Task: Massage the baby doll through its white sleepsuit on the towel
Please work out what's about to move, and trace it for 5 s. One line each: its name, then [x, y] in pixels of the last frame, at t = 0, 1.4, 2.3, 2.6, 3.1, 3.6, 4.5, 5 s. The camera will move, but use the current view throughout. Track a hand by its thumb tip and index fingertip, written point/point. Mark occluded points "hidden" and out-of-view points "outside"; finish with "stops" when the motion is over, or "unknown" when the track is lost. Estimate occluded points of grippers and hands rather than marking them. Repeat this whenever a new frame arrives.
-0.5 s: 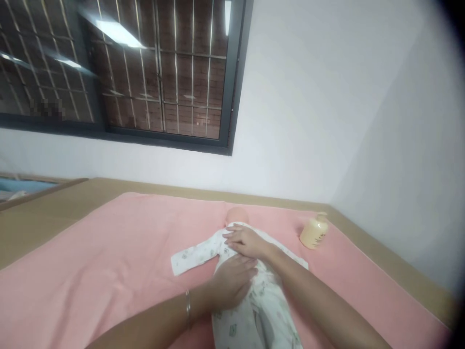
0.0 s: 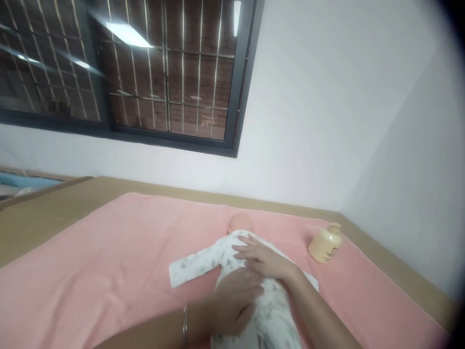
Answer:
baby doll in white patterned sleepsuit: [247, 283] [250, 276] [250, 289] [251, 291] [251, 294] [248, 283] stops
left hand: [253, 305]/[268, 294] [253, 305]/[269, 290] [253, 308]/[269, 294] [255, 307]/[271, 295] [254, 273]/[255, 269] [247, 236]/[239, 241] [252, 246]/[242, 243] [240, 237]/[237, 244]
right hand: [247, 262]/[234, 258] [239, 260]/[225, 262] [248, 257]/[239, 241] [261, 280]/[247, 261] [257, 254]/[251, 246] [252, 239]/[255, 240] [258, 236]/[257, 243] [257, 249]/[256, 252]

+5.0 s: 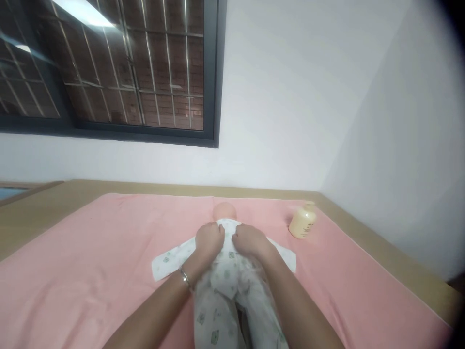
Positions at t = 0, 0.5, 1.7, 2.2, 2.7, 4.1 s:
left hand: [220, 227]/[218, 235] [224, 225]/[218, 229] [236, 244]/[227, 234] [229, 220]/[221, 230] [226, 221]/[219, 229] [235, 244]/[224, 235]
right hand: [236, 236]/[236, 239] [235, 232]/[234, 235] [238, 223]/[238, 230] [234, 217]/[236, 229] [232, 219]/[236, 230] [238, 220]/[240, 231]

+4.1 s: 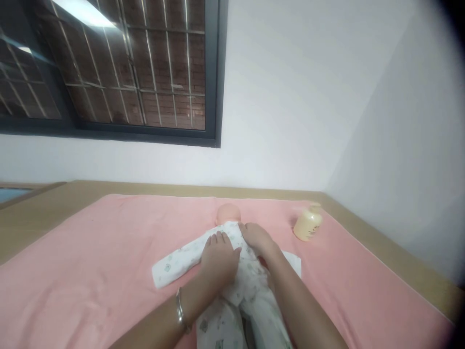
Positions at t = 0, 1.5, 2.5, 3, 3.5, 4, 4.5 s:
left hand: [238, 247]/[227, 237] [223, 225]/[223, 234] [241, 249]/[226, 234] [232, 231]/[222, 235] [230, 225]/[220, 235] stops
right hand: [241, 222]/[243, 233] [237, 233]/[239, 236] [238, 219]/[240, 230] [238, 223]/[241, 235] stops

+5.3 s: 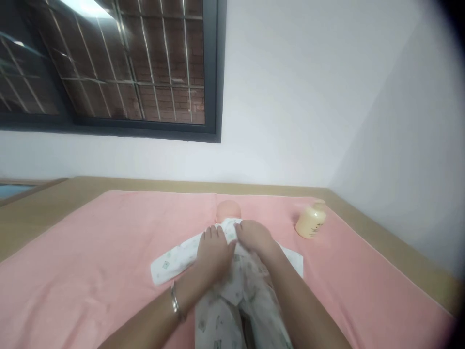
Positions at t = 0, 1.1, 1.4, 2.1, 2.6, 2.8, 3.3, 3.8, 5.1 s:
left hand: [233, 239]/[221, 229] [227, 227]/[224, 232] [233, 236]/[224, 232] [236, 242]/[224, 232] [230, 234]/[222, 231] [234, 240]/[225, 236] [237, 246]/[227, 235] [228, 224]/[221, 232] [225, 227]/[226, 226]

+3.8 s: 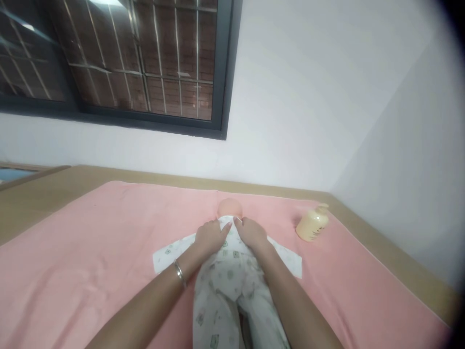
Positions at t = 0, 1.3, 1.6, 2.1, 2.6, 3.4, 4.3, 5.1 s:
left hand: [231, 222]/[222, 229] [227, 224]/[227, 223] [263, 285]/[262, 271] [260, 287]/[257, 284] stops
right hand: [237, 217]/[241, 226] [246, 216]/[244, 227] [231, 223]/[221, 212] [222, 238]/[212, 222] [222, 233]/[216, 217] [225, 234]/[220, 217] [225, 235]/[218, 218] [300, 198]/[288, 191]

